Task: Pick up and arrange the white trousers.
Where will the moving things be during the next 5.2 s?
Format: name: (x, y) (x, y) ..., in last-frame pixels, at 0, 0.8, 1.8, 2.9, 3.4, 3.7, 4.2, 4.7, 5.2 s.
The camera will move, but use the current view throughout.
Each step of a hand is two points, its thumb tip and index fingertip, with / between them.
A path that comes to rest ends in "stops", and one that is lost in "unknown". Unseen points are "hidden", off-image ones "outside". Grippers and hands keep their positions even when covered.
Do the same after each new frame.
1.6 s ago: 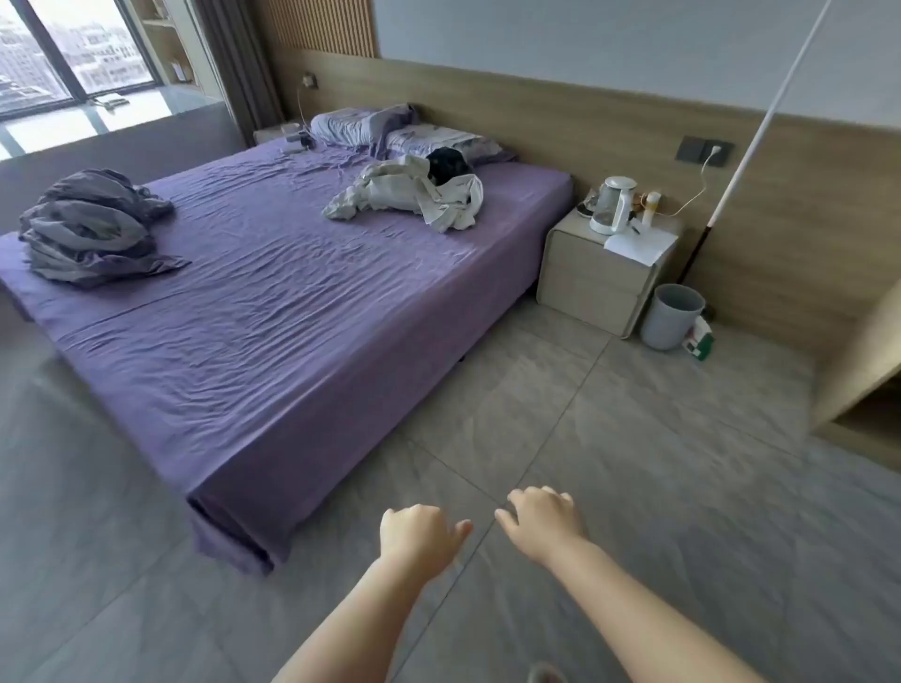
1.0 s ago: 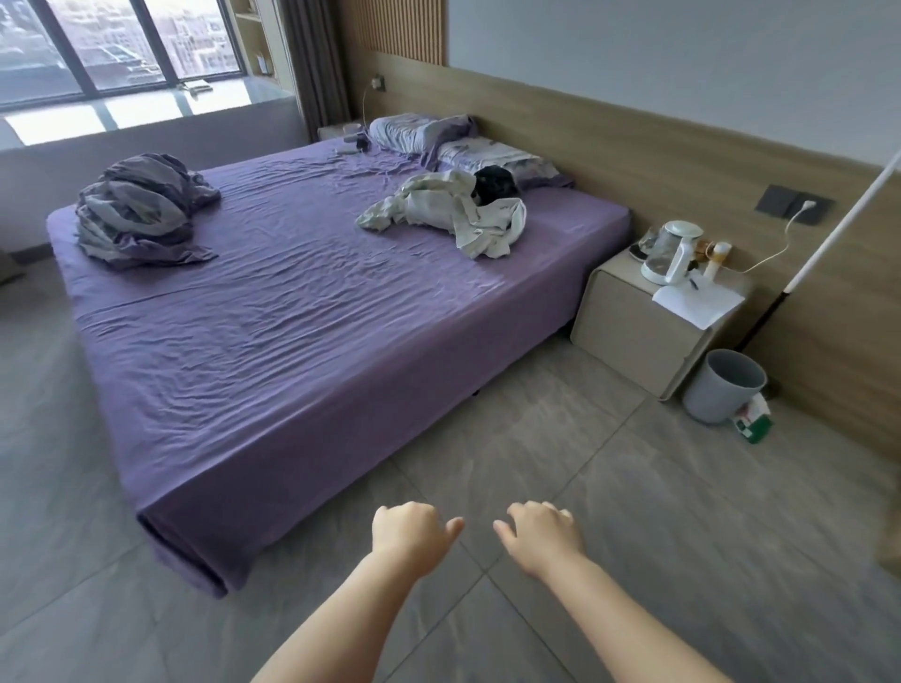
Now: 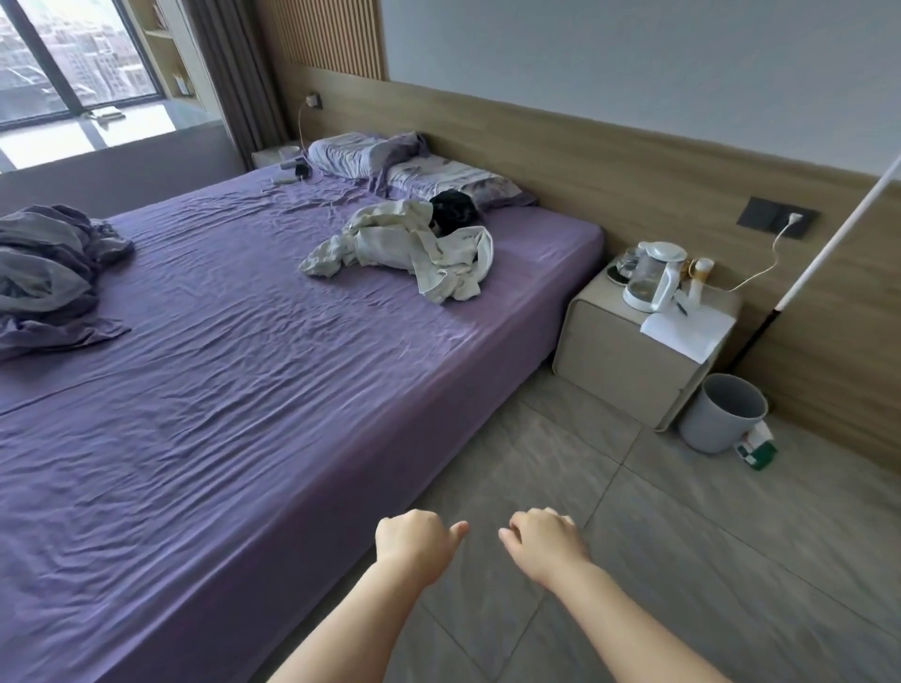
left hand: (462, 519)/(428, 547) (486, 392)/(464, 415) (455, 287)/(438, 300) (481, 255)/(473, 269) (453, 249)/(447, 263) (438, 247)/(431, 260) (444, 255)/(429, 263) (450, 274)/(428, 276) (435, 263)/(432, 264)
right hand: (503, 523)/(516, 525) (512, 384)/(519, 389) (482, 286)/(487, 292) (503, 240)/(503, 245) (477, 235)/(478, 241) (454, 227)/(451, 229) (435, 240)/(426, 242) (427, 253)/(418, 260) (444, 244)/(439, 243)

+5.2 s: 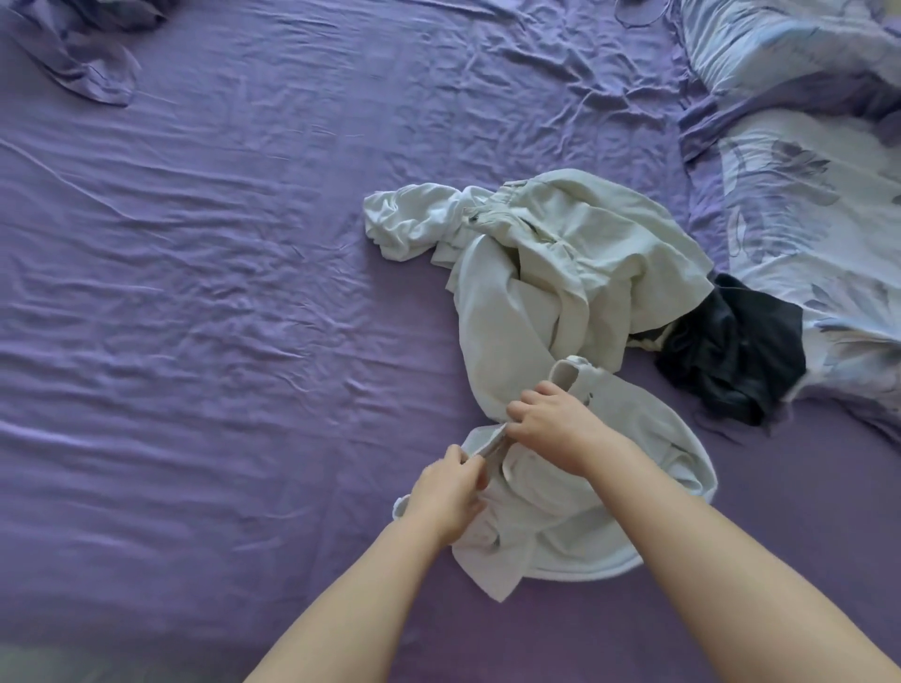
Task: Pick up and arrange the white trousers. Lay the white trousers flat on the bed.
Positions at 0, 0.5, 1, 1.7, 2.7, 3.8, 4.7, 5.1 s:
white trousers: (563, 472) (571, 454) (481, 480) hidden outside (210, 350) (214, 343) (213, 343)
left hand: (476, 489)/(478, 474) (458, 371)/(470, 284) (67, 242)/(121, 135) unknown
right hand: (560, 459)/(544, 454) (559, 349)/(562, 341) (166, 269)/(316, 134) unknown

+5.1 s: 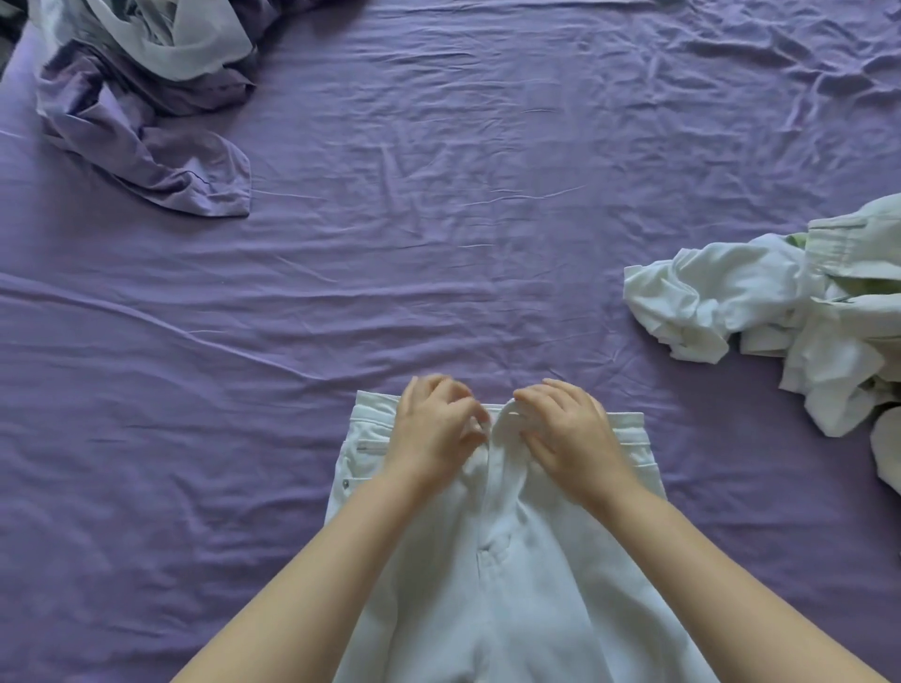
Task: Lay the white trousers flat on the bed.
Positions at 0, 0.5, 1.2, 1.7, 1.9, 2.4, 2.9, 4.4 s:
white trousers: (507, 552) (504, 610) (503, 625) (505, 603) (508, 599) (501, 580) (500, 569) (502, 571)
left hand: (485, 444)/(485, 422) (477, 543)/(497, 495) (492, 523)/(495, 516) (493, 436)/(492, 438) (489, 433)/(486, 429) (490, 432)/(476, 403) (490, 427)/(462, 436) (501, 433)/(472, 451)
right hand: (525, 437)/(517, 402) (486, 585)/(508, 540) (495, 608)/(497, 552) (490, 601)/(485, 552) (491, 598)/(486, 548) (520, 448)/(507, 404) (512, 435)/(507, 429) (513, 451)/(506, 445)

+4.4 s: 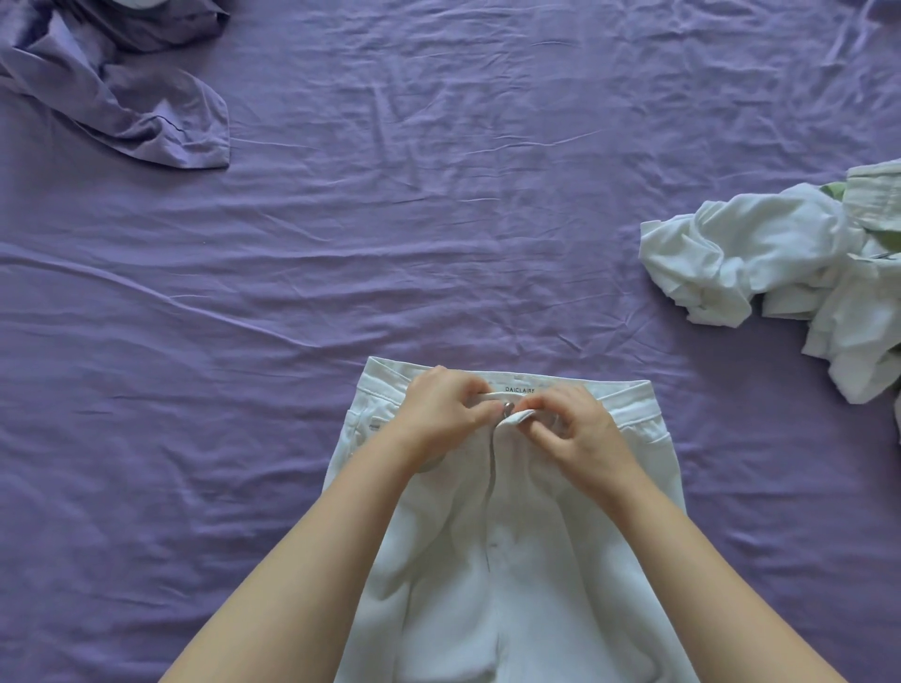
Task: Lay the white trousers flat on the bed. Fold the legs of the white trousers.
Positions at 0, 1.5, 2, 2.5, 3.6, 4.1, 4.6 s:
white trousers: (507, 542) (508, 529) (515, 530) (512, 540) (513, 610) (516, 678) (516, 576)
left hand: (506, 402)/(476, 420) (521, 401)/(495, 411) (533, 398)/(493, 414) (522, 404)/(490, 404) (370, 638)/(339, 574) (388, 674)/(408, 651) (493, 564)/(463, 462)
right hand: (519, 421)/(511, 414) (517, 396)/(507, 384) (529, 392)/(526, 379) (517, 385)/(513, 384) outside/(639, 635) outside/(637, 679) (555, 571)/(557, 487)

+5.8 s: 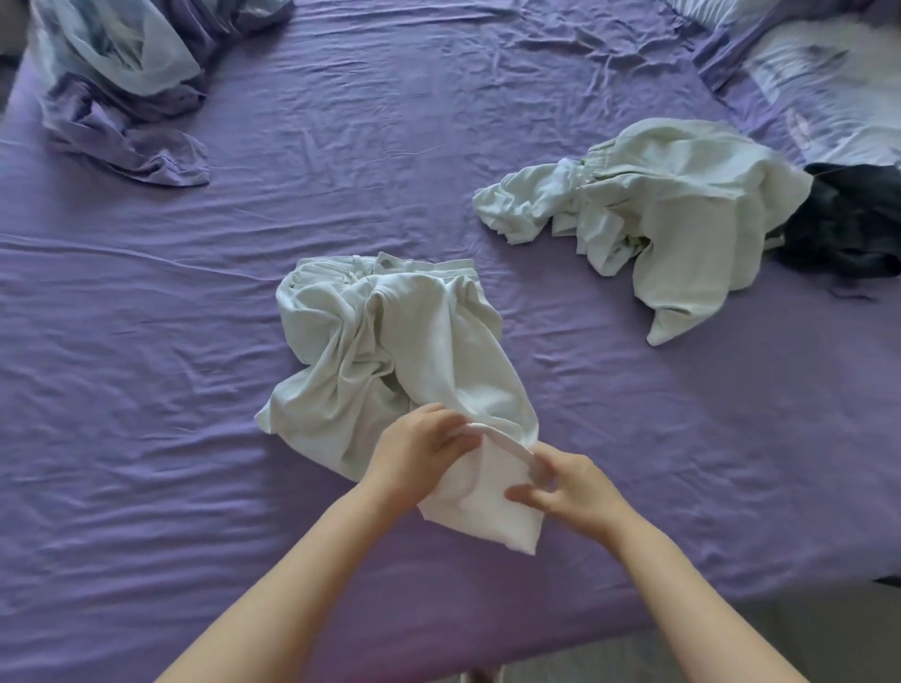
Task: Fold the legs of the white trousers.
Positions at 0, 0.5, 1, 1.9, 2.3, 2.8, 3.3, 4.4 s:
white trousers: (415, 380) (416, 456) (379, 536) (318, 678) (353, 619) (390, 429) (395, 390) (355, 373)
left hand: (478, 432)/(469, 434) (394, 401)/(408, 434) (289, 672)/(314, 638) outside outside (468, 597)/(433, 512) (373, 523)/(344, 462) (255, 397)/(251, 406)
right hand: (505, 494)/(526, 480) (564, 641)/(547, 525) (593, 619)/(638, 628) outside outside (623, 513)/(633, 486) (433, 526)/(424, 468) (344, 429)/(338, 433)

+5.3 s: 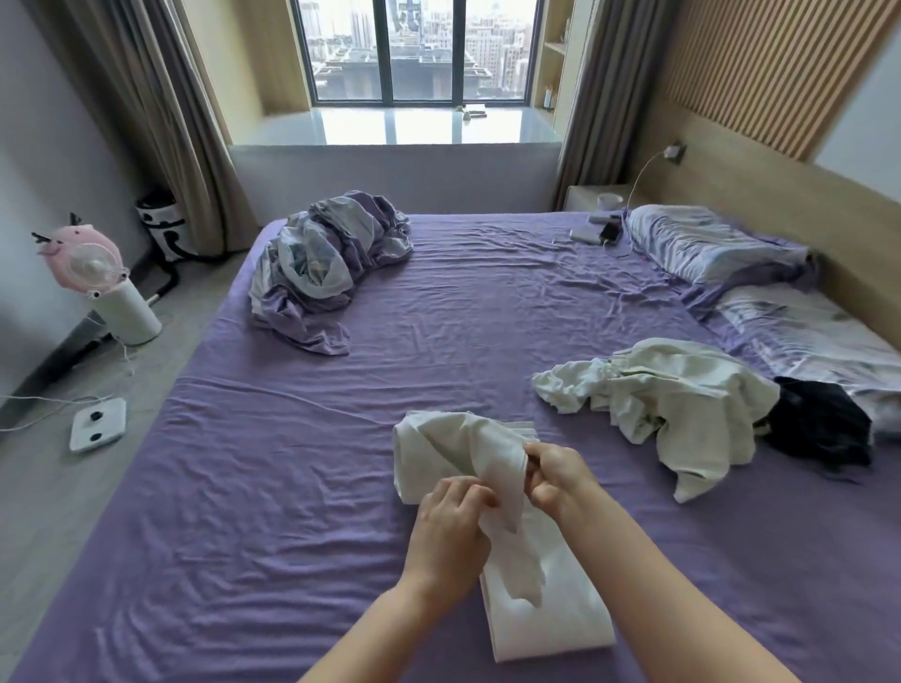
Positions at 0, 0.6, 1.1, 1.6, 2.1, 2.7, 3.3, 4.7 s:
white trousers: (500, 514) (515, 524) (531, 547) (538, 558) (544, 568) (557, 577) (498, 524) (463, 453)
left hand: (472, 529)/(495, 498) (523, 545)/(525, 514) (543, 467)/(541, 460) (526, 575)/(506, 549) (473, 513)/(495, 495) (516, 577)/(523, 531) (463, 533)/(469, 520) (429, 404)/(424, 404)
right hand: (519, 452)/(513, 445) (540, 454)/(529, 445) (555, 464)/(543, 481) (588, 449)/(607, 452) (638, 475)/(646, 472) (639, 541)/(611, 511) (555, 518)/(532, 508) (477, 419)/(485, 420)

